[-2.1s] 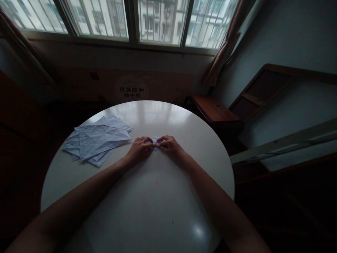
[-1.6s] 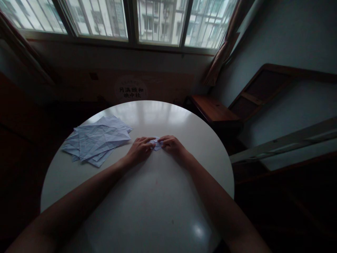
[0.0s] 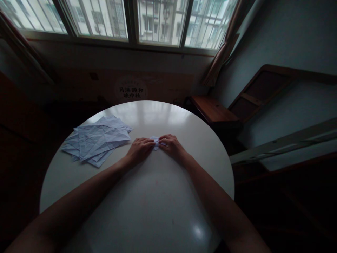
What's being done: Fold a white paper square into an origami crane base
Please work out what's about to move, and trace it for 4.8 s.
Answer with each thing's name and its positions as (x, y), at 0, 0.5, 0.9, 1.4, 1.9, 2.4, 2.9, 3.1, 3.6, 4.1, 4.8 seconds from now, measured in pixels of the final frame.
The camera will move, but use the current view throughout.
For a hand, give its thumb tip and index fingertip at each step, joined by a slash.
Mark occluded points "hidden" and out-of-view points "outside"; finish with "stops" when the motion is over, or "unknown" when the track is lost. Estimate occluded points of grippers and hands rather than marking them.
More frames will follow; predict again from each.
left hand: (153, 147)/(156, 145) (153, 147)/(156, 146) (153, 148)/(155, 146) (149, 144)/(150, 144) (154, 148)/(154, 146) (152, 147)/(153, 145) (156, 150)/(155, 145) (157, 153)/(157, 143) (150, 144)/(152, 142) (151, 143)/(151, 143) (150, 141)/(147, 145)
right hand: (159, 147)/(157, 144) (158, 146)/(158, 145) (158, 148)/(159, 145) (161, 149)/(156, 141) (159, 146)/(158, 143) (158, 148)/(157, 143) (162, 142)/(160, 142) (162, 140)/(161, 141) (157, 146)/(156, 141) (160, 141)/(157, 139) (161, 140)/(161, 142)

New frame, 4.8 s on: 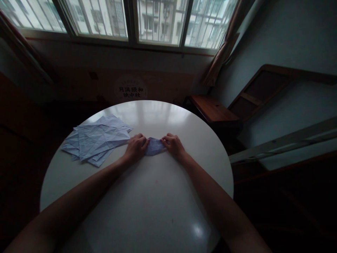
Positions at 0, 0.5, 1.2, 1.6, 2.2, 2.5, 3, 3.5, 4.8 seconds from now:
folded white origami paper: (155, 146) (156, 145) (155, 141) (155, 139) (156, 140) (155, 140) (157, 136) stops
left hand: (150, 140)/(147, 145) (149, 142)/(151, 138) (154, 147)/(155, 145) (152, 145)/(153, 145) (152, 147)/(154, 148) (152, 146)/(155, 146) (153, 147)/(156, 144) stops
right hand: (160, 140)/(161, 142) (162, 140)/(164, 142) (155, 149)/(154, 145) (157, 145)/(157, 146) (159, 143)/(158, 143) (159, 143)/(157, 142) (158, 144)/(157, 144) (162, 140)/(161, 141) (163, 141)/(161, 139)

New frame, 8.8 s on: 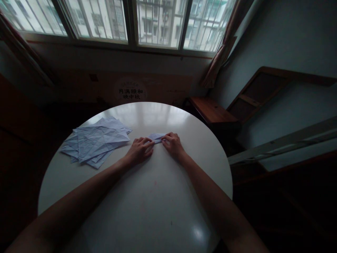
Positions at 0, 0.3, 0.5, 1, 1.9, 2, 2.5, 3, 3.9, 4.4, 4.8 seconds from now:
folded white origami paper: (157, 138) (157, 140) (156, 141) (155, 141) (156, 140) (157, 140) (158, 140) (156, 144) stops
right hand: (163, 141)/(160, 140) (161, 142)/(159, 141) (160, 142)/(159, 143) (159, 141)/(159, 142) (161, 143)/(157, 140) (162, 143)/(157, 140) (161, 143)/(157, 141) (157, 150)/(155, 143) (157, 151)/(154, 146) (158, 145)/(157, 145) (160, 144)/(158, 144)

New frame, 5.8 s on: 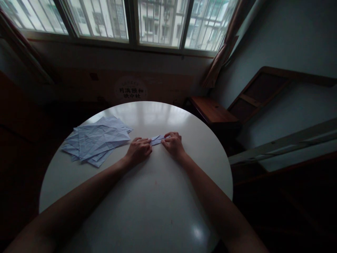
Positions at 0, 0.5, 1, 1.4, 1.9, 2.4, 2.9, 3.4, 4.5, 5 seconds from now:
left hand: (151, 147)/(150, 151) (150, 148)/(150, 151) (153, 150)/(154, 148) (151, 145)/(156, 140) stops
right hand: (162, 140)/(161, 143) (162, 140)/(161, 142) (158, 145)/(154, 140) stops

